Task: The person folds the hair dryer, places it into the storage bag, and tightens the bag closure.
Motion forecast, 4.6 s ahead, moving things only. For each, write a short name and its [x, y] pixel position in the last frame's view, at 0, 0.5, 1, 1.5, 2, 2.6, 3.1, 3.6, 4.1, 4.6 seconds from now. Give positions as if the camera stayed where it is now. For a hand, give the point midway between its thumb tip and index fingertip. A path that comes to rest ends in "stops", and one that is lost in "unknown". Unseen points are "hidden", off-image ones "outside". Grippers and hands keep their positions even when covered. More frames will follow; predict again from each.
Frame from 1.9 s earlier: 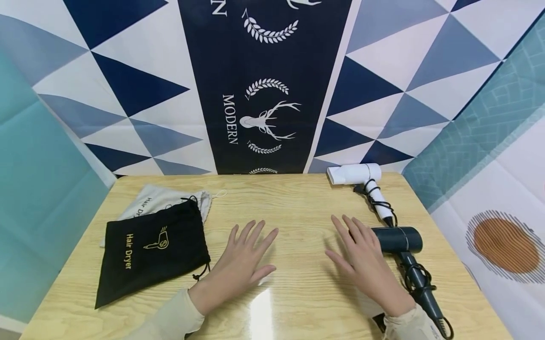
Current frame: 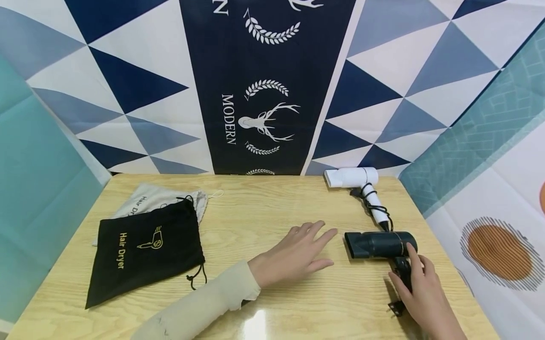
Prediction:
dark teal hair dryer: [393, 250] [393, 250] [394, 250] [394, 250] [393, 251] [384, 249] [377, 243] [367, 238] [354, 238] [336, 234]
left hand: [345, 246] [368, 240] [388, 238] [388, 246] [388, 247] [378, 248] [370, 242] [359, 240] [346, 239] [329, 238]
right hand: [408, 256] [411, 262] [415, 266] [410, 261] [408, 264] [399, 264] [394, 256] [382, 253] [370, 249] [353, 247]

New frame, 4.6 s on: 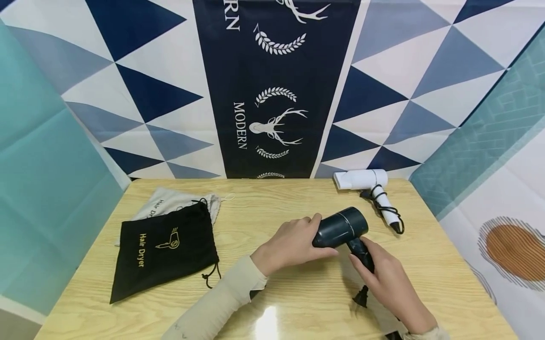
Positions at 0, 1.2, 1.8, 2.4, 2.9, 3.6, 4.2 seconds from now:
dark teal hair dryer: [345, 233] [287, 222] [266, 214] [261, 212] [255, 206] [263, 216] [265, 214]
left hand: [338, 237] [281, 228] [267, 212] [263, 201] [255, 195] [268, 201] [265, 195]
right hand: [362, 247] [309, 232] [288, 221] [296, 213] [299, 231] [294, 226] [296, 222]

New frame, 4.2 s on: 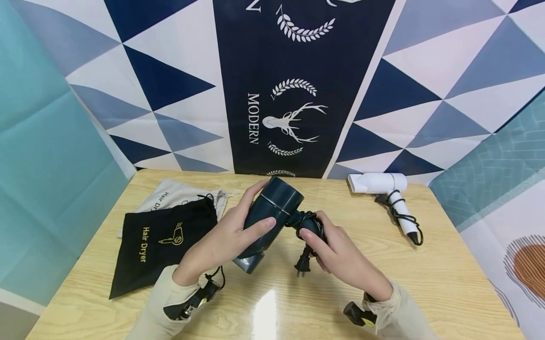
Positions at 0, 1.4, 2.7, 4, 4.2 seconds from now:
dark teal hair dryer: [278, 218] [294, 229] [274, 250] [273, 246] [273, 246]
left hand: [280, 199] [290, 214] [279, 223] [275, 214] [273, 214]
right hand: [311, 228] [329, 233] [311, 248] [306, 240] [305, 239]

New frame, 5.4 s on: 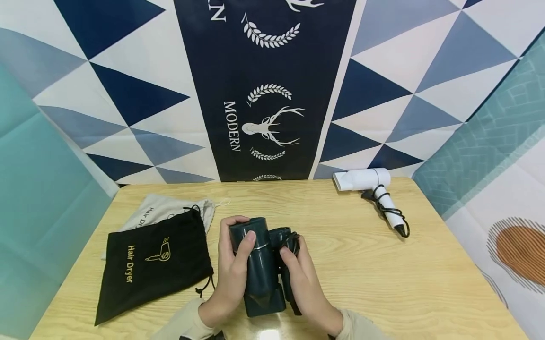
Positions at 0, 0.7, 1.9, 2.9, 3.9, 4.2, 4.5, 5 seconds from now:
dark teal hair dryer: [266, 262] [243, 243] [259, 236] [258, 247] [255, 256] [254, 258] [253, 258] [250, 262]
left hand: [259, 225] [231, 204] [230, 212] [208, 248] [195, 246] [184, 242] [174, 239] [178, 249]
right hand: [289, 240] [277, 249] [299, 234] [302, 242] [293, 251] [292, 251] [292, 251] [287, 254]

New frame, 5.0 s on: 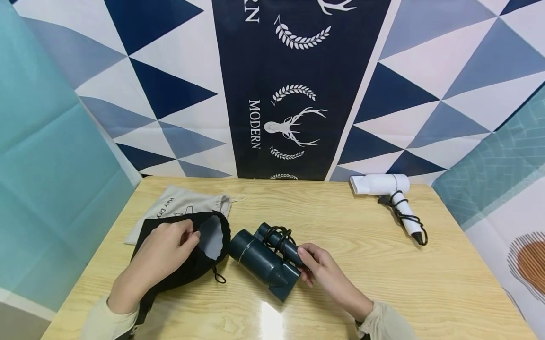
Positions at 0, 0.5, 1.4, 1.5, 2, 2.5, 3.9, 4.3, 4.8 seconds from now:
dark teal hair dryer: [267, 258] [262, 262] [236, 265] [239, 265] [235, 266] [230, 264] hidden hidden hidden
black drawstring bag: [177, 257] [177, 258] [169, 259] [173, 257] [175, 259] [176, 258] [196, 261] [200, 271] [209, 278]
left hand: [201, 240] [205, 245] [211, 246] [215, 245] [219, 249] [221, 247] [249, 267] [254, 275] [265, 290]
right hand: [304, 252] [298, 254] [268, 253] [268, 253] [260, 251] [248, 247] [244, 257] [240, 267] [245, 258]

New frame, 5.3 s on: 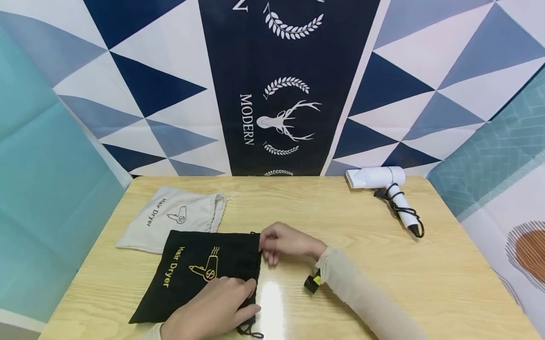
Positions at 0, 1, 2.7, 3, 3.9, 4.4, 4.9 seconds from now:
black drawstring bag: [203, 278] [204, 279] [207, 269] [209, 269] [216, 275] [217, 276] [203, 288]
left hand: [263, 303] [269, 325] outside outside [255, 234] [257, 241] [234, 256]
right hand: [267, 248] [273, 251] [267, 199] [267, 197] [265, 206] [247, 219] [227, 240]

